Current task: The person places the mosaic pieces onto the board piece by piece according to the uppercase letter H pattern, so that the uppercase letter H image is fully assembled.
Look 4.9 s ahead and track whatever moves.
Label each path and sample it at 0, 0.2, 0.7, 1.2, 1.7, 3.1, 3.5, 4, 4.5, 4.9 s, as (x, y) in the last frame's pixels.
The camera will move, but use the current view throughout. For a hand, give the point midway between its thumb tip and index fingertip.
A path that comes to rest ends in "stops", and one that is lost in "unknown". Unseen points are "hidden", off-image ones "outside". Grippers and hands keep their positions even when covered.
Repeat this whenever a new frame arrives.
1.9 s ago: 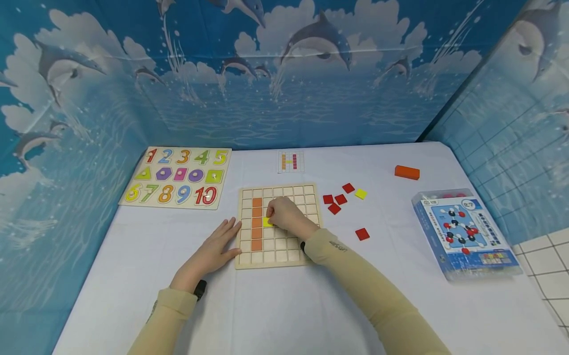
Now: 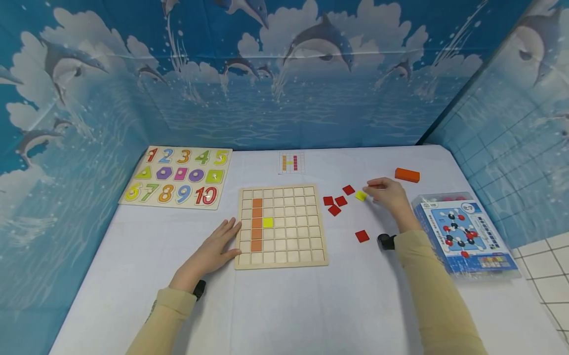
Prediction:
yellow square tile: (361, 196) (360, 196) (360, 194) (361, 196) (362, 196) (282, 220) stops
right hand: (375, 186) (373, 188) (371, 194) (372, 197) (373, 197) (292, 219) (290, 221) (292, 219) (323, 193) (360, 179)

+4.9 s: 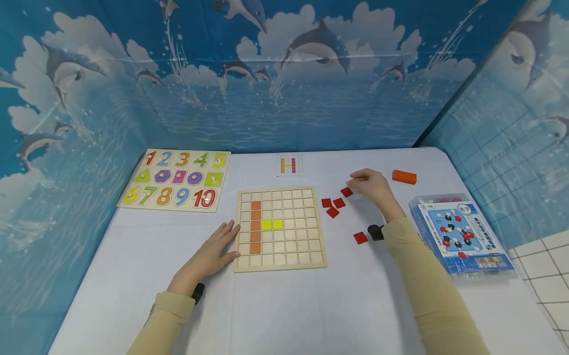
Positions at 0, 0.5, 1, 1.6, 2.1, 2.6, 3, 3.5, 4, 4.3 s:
red square tile: (347, 192) (347, 192) (347, 192) (348, 188) (348, 189) (321, 190) (292, 199) (287, 204) stops
right hand: (357, 180) (365, 180) (358, 185) (355, 192) (356, 191) (330, 188) (302, 198) (296, 203) stops

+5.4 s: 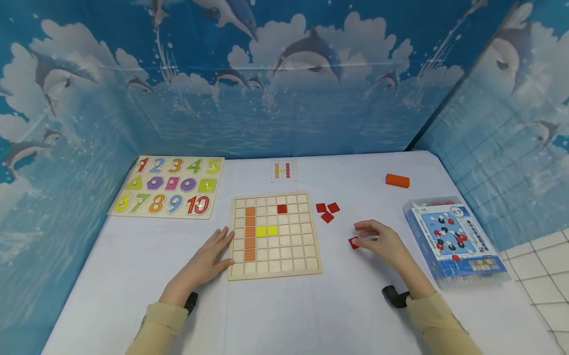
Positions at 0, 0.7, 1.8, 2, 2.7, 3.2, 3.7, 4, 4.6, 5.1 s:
red square tile: (354, 243) (355, 241) (357, 242) (357, 245) (295, 217) (284, 218) stops
right hand: (362, 233) (359, 243) (365, 244) (365, 242) (305, 217) (292, 215) (292, 217) (293, 217) (330, 203) (346, 199)

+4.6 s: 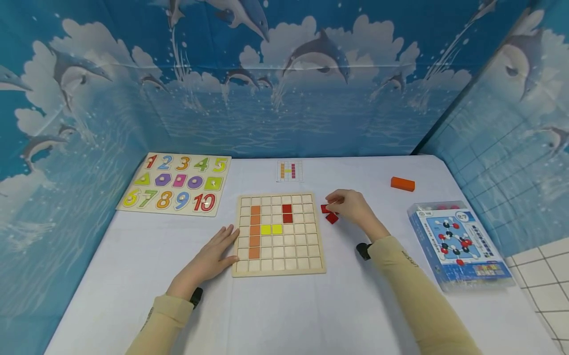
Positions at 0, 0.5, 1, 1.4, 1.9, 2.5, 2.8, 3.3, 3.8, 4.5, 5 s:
red square tile: (338, 208) (338, 208) (337, 209) (338, 208) (340, 208) (343, 208) (344, 208) (329, 201) (298, 215) (289, 228) (287, 229)
right hand: (335, 203) (351, 201) (349, 204) (347, 206) (348, 209) (353, 209) (356, 205) (342, 200) (310, 212) (298, 225) (300, 227)

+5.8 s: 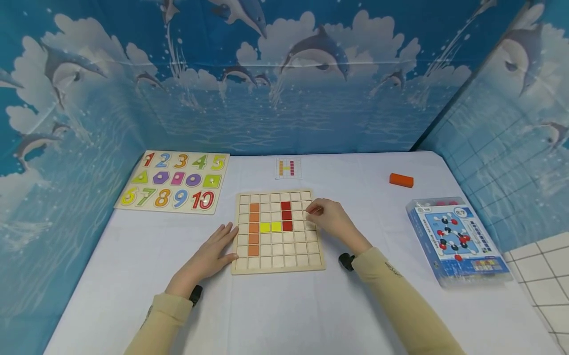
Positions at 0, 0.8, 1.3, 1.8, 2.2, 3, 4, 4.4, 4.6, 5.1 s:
red square tile: (331, 215) (330, 214) (330, 213) (331, 214) (333, 214) (299, 226) (287, 237) stops
right hand: (315, 215) (342, 208) (341, 212) (342, 217) (344, 217) (311, 224) (299, 236) (299, 236) (305, 230) (331, 204)

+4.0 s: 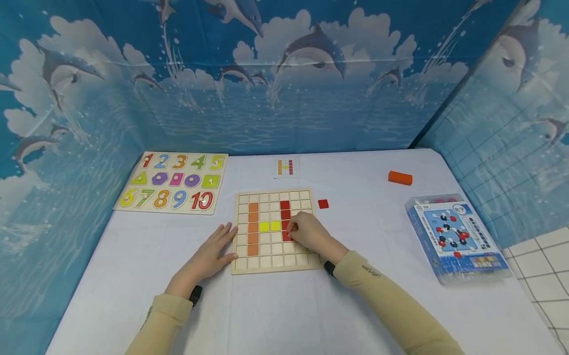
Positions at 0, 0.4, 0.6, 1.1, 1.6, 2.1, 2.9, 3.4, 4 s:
right hand: (298, 235) (298, 235) (304, 229) (329, 202) (335, 200) (334, 203) (337, 205) (329, 211) unknown

